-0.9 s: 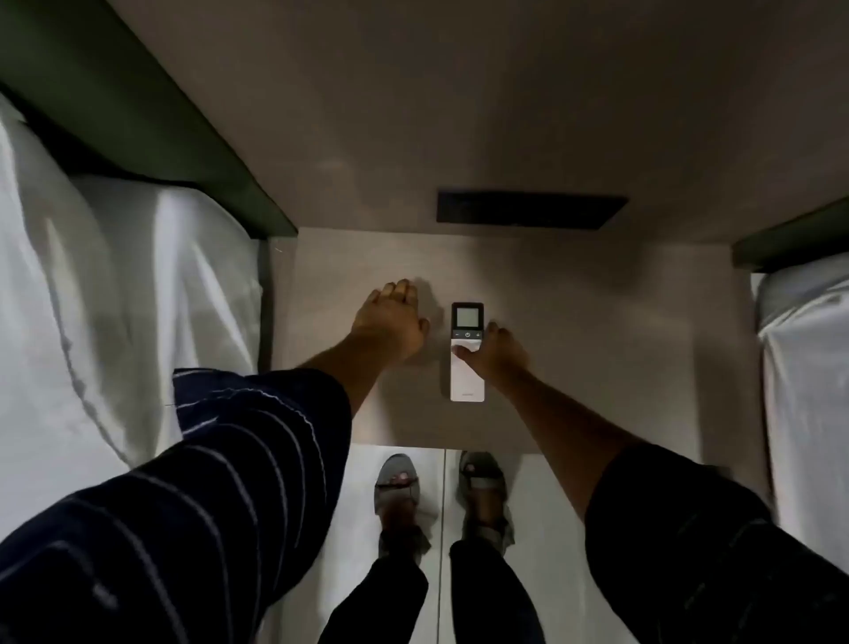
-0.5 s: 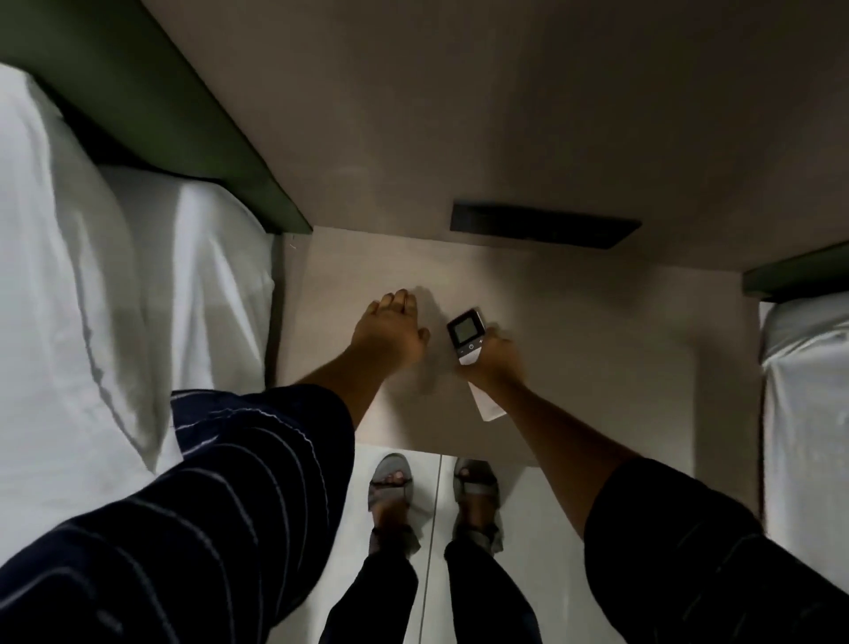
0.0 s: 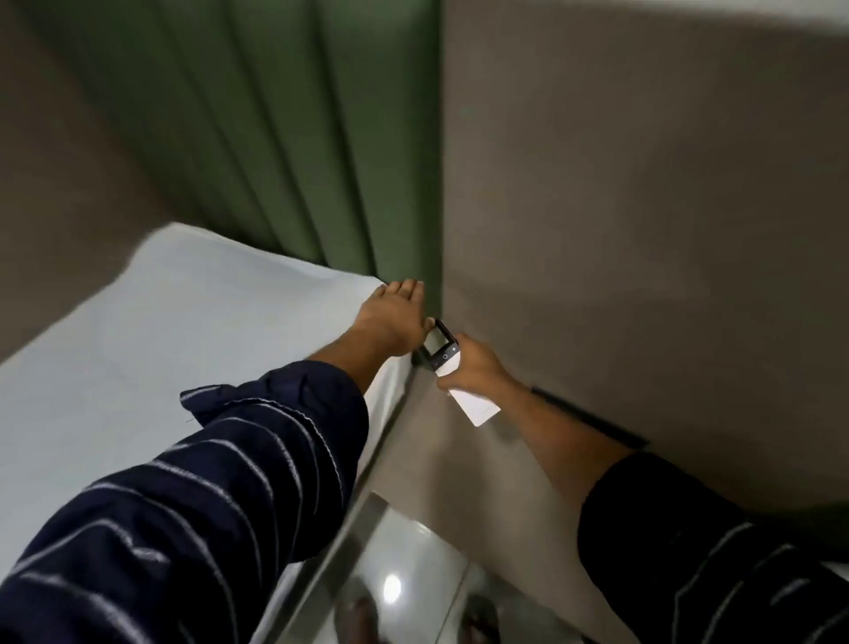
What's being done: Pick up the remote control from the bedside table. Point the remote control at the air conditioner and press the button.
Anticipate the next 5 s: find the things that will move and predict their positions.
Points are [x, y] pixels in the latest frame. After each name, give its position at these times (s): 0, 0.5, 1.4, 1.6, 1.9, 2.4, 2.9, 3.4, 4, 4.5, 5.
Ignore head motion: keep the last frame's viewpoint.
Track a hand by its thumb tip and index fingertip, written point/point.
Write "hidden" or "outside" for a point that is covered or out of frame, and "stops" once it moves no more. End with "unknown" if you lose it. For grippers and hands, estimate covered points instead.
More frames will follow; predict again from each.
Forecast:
white remote control with black top: [459, 374] outside hidden hidden hidden hidden hidden hidden hidden hidden hidden

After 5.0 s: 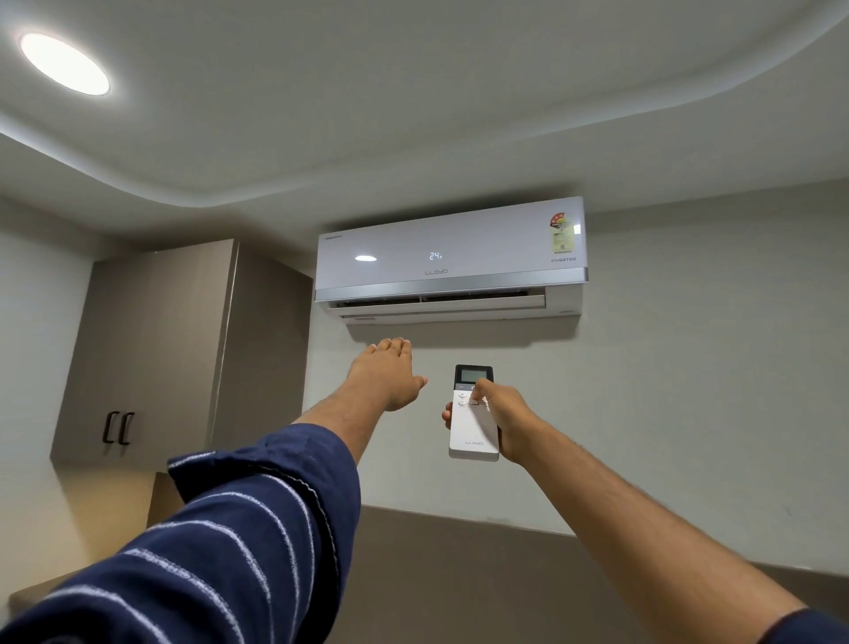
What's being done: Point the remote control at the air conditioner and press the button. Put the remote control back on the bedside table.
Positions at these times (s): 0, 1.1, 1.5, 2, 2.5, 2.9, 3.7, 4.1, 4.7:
white remote control with black top: [474, 412] [480, 419] [479, 415] [482, 416] [480, 417] [481, 416] [516, 451] [744, 604] hidden
left hand: [420, 374]/[405, 335] [423, 377]/[406, 340] [423, 375]/[408, 338] [425, 377]/[409, 340] [423, 382]/[407, 345] [423, 381]/[407, 344] [453, 421]/[437, 381] [641, 541]/[615, 488] unknown
right hand: [473, 408]/[460, 403] [477, 414]/[465, 412] [478, 413]/[462, 407] [481, 413]/[467, 408] [478, 415]/[464, 408] [479, 414]/[464, 410] [514, 446]/[498, 437] [744, 596]/[718, 577] unknown

